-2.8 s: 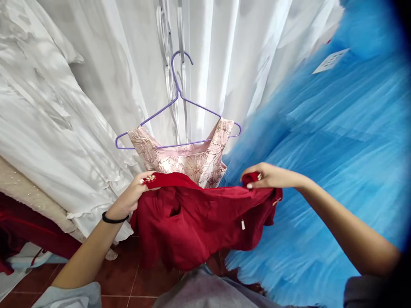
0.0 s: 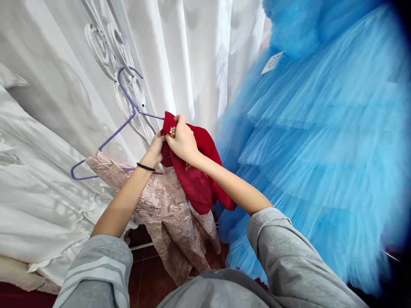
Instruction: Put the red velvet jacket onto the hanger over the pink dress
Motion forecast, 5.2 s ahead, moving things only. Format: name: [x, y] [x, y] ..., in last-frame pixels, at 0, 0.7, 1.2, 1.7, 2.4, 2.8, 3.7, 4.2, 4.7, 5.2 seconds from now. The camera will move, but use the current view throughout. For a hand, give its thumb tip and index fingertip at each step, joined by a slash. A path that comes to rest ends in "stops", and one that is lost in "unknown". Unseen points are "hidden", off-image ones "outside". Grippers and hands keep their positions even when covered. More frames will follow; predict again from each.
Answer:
red velvet jacket: [199, 171] [193, 167] [198, 165] [190, 166] [184, 165] [182, 166] [183, 168] [181, 164] [175, 166] [151, 161]
purple wire hanger: [134, 127] [133, 128] [135, 125] [134, 126] [138, 125] [134, 125] [138, 124] [142, 125] stops
left hand: [175, 135]/[174, 131] [178, 132]/[178, 130] [176, 134]/[177, 127] [175, 135]/[172, 128] [136, 139]/[137, 134] [147, 140]/[143, 137] [142, 156]/[155, 152] [129, 133]/[131, 141] [94, 167]/[95, 164] [58, 146]/[63, 149]
right hand: [170, 135]/[169, 120] [192, 149]/[188, 140] [215, 120]/[212, 127] [193, 133]/[191, 130] [181, 135]/[183, 133] [164, 143]/[157, 138] [161, 139]/[165, 134] [168, 138]/[169, 132] [162, 140]/[170, 136] [164, 139]/[173, 136]

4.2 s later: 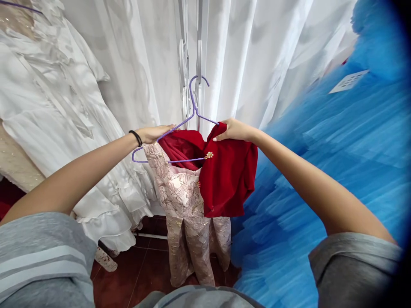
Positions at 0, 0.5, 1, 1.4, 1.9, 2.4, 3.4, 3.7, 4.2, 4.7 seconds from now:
red velvet jacket: [218, 169] [212, 169] [195, 159] [192, 159] [195, 158] [182, 173] [192, 178] [198, 174] [198, 171] [195, 170]
left hand: [179, 130]/[177, 138] [143, 153]/[143, 150] [134, 131]/[134, 133] [120, 144]/[116, 141] [100, 150]/[103, 150] [190, 185]/[191, 178] [172, 129]/[167, 137] [184, 157]/[191, 147] [190, 136]/[190, 138] [185, 174]/[180, 166]
right hand: [213, 141]/[214, 136] [207, 142]/[214, 140] [209, 142]/[217, 141] [210, 142]/[219, 141] [209, 141]/[213, 138] [213, 135]/[214, 133] [209, 142]/[205, 138] [200, 170]/[208, 158] [198, 177]/[203, 160] [192, 207]/[190, 193]

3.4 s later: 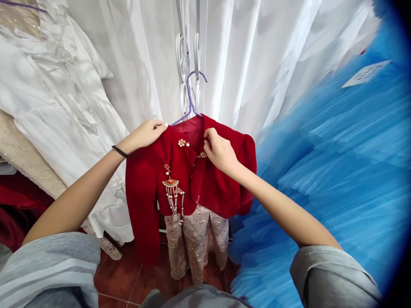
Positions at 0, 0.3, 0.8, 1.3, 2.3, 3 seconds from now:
red velvet jacket: [189, 175] [196, 171] [195, 168] [194, 167] [188, 172] [191, 170]
left hand: [169, 126]/[165, 134] [181, 154]/[189, 144] [187, 133]/[189, 135] [183, 171]/[178, 163] [134, 148]/[134, 144] [187, 147]/[190, 150]
right hand: [207, 140]/[203, 135] [198, 167]/[207, 155] [194, 174]/[200, 157] [190, 203]/[189, 190] [233, 143]/[233, 130] [188, 170]/[206, 179]

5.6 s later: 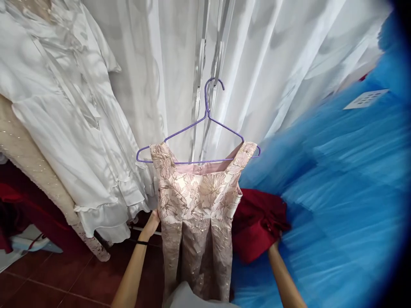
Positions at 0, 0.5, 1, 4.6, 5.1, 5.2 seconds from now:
pink floral brocade dress: [198, 218] [195, 210] [196, 216] [175, 233] [189, 225] [193, 222]
left hand: [164, 206]/[167, 207] [170, 209]/[167, 207] [143, 172]/[135, 159] unknown

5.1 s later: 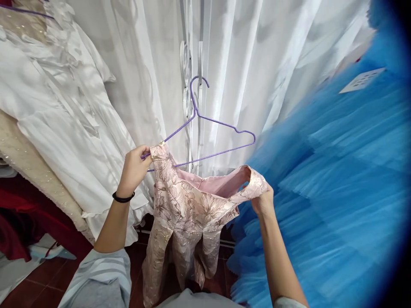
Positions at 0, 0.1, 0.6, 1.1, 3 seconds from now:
pink floral brocade dress: [189, 224] [194, 221] [212, 200] [203, 206] [194, 197]
purple wire hanger: [197, 128] [197, 129] [195, 126] [194, 125] [189, 148]
left hand: [156, 154]/[154, 158] [156, 154]/[153, 155] [156, 150]/[149, 148] [153, 148]/[152, 145] [199, 300]/[198, 296]
right hand: [246, 180]/[250, 172] [251, 175]/[255, 166] [262, 126]/[255, 123] [247, 151]/[246, 150] [199, 276]/[200, 274]

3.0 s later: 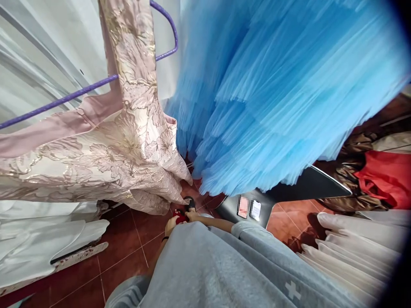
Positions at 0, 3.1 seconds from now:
red velvet jacket: [180, 217] outside
left hand: [184, 222]/[183, 220] outside
right hand: [177, 213]/[178, 210] [70, 259]/[55, 272]

